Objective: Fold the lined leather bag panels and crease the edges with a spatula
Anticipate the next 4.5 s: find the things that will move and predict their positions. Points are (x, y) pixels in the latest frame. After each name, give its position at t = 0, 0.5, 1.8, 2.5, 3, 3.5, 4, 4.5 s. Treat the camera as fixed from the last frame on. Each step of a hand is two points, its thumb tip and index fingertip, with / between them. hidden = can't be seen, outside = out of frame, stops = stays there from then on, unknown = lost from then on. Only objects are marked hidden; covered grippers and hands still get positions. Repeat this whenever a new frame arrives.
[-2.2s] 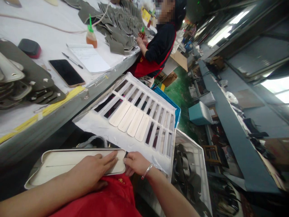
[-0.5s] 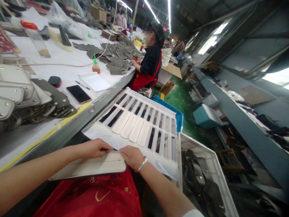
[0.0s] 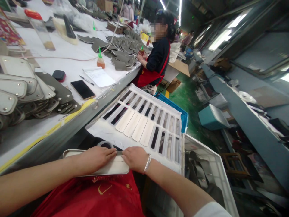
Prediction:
olive leather bag piece with white lining: (96, 164) (94, 166) (97, 166) (90, 161) (91, 159) stops
left hand: (105, 158)/(117, 155) (90, 153)/(103, 153) (61, 157)/(78, 153) (105, 175)/(105, 175) (109, 169)/(107, 174) (109, 167)/(108, 168) (106, 165)/(106, 168) (95, 164)/(93, 168)
right hand: (122, 155)/(124, 154) (117, 152)/(114, 148) (77, 151)/(74, 152) (122, 177)/(122, 172) (123, 173)/(122, 175) (121, 168)/(124, 179) (113, 164)/(108, 174) (108, 161)/(102, 174)

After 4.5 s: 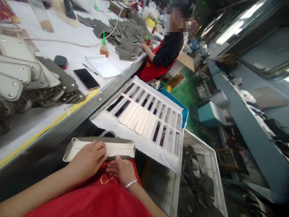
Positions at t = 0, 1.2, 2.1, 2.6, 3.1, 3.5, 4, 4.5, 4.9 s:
olive leather bag piece with white lining: (99, 149) (104, 148) (113, 144) (108, 148) (108, 148) (104, 151) (97, 153) (98, 153) (98, 156)
yellow plastic spatula: hidden hidden hidden outside (75, 184) (159, 167) (144, 144) (139, 140) (139, 142)
left hand: (105, 154)/(103, 158) (75, 157)/(74, 158) outside unknown
right hand: (117, 152)/(111, 164) (91, 151)/(82, 165) (69, 151)/(66, 168) (33, 215)/(44, 210) (69, 198)/(66, 184) (155, 153)/(148, 152) (138, 136)/(140, 141) (132, 134)/(135, 138) (131, 135)/(134, 139)

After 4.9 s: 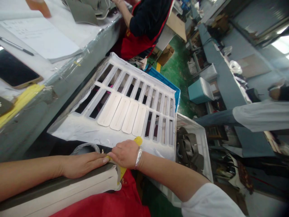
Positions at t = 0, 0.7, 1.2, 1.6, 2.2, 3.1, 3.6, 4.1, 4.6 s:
olive leather bag piece with white lining: (63, 192) (49, 204) (56, 193) (63, 185) (51, 192) (46, 193) (49, 193) (56, 185) (58, 183)
yellow plastic spatula: (123, 157) (119, 166) (151, 165) (151, 216) (136, 192) (127, 189) (121, 188) (121, 216) (121, 199)
left hand: (109, 159)/(115, 164) (108, 169)/(114, 161) unknown
right hand: (108, 155)/(115, 154) (104, 163)/(108, 161) (143, 151)/(140, 157) (152, 207)/(139, 194) (134, 204)/(129, 191) (123, 196)/(122, 196) (112, 187)/(111, 187) (117, 213)/(115, 204) (114, 193)/(114, 187)

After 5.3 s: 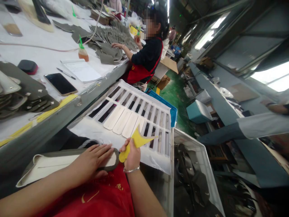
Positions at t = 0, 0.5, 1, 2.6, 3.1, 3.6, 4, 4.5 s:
olive leather bag piece with white lining: (68, 166) (67, 167) (70, 165) hidden (82, 164) (63, 163) (56, 174) (38, 188)
yellow plastic spatula: (135, 143) (129, 137) (120, 141) (42, 146) (56, 148) (83, 149) (66, 200) (35, 211)
left hand: (105, 170)/(114, 151) (104, 169)/(114, 151) (98, 172)/(105, 150) unknown
right hand: (132, 139)/(129, 141) (125, 134)/(122, 139) (115, 136)/(112, 143) (6, 157)/(28, 150) (33, 145)/(49, 146) (77, 138)/(88, 144) (65, 196)/(73, 196) (32, 201)/(45, 202)

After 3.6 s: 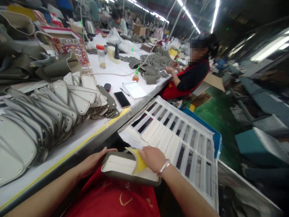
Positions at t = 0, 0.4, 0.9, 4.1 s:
olive leather bag piece with white lining: (130, 168) (127, 176) (123, 184) (131, 176)
yellow plastic spatula: (141, 160) (130, 202) (111, 199) (155, 196)
left hand: (108, 149)/(117, 150) (108, 157)/(112, 154) (101, 154)/(113, 152) (95, 146)/(104, 145)
right hand: (138, 150)/(143, 156) (133, 199)/(133, 201) (111, 190)/(114, 195) (164, 192)/(156, 186)

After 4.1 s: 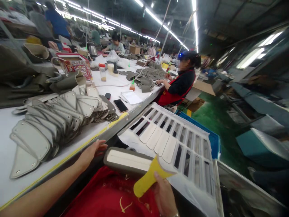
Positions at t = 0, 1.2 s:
olive leather bag piece with white lining: (130, 162) (130, 156)
yellow plastic spatula: (150, 176) (158, 141)
left hand: (101, 139)/(107, 141) (150, 174)/(151, 156)
right hand: (157, 171)/(152, 170) (153, 140)/(150, 140)

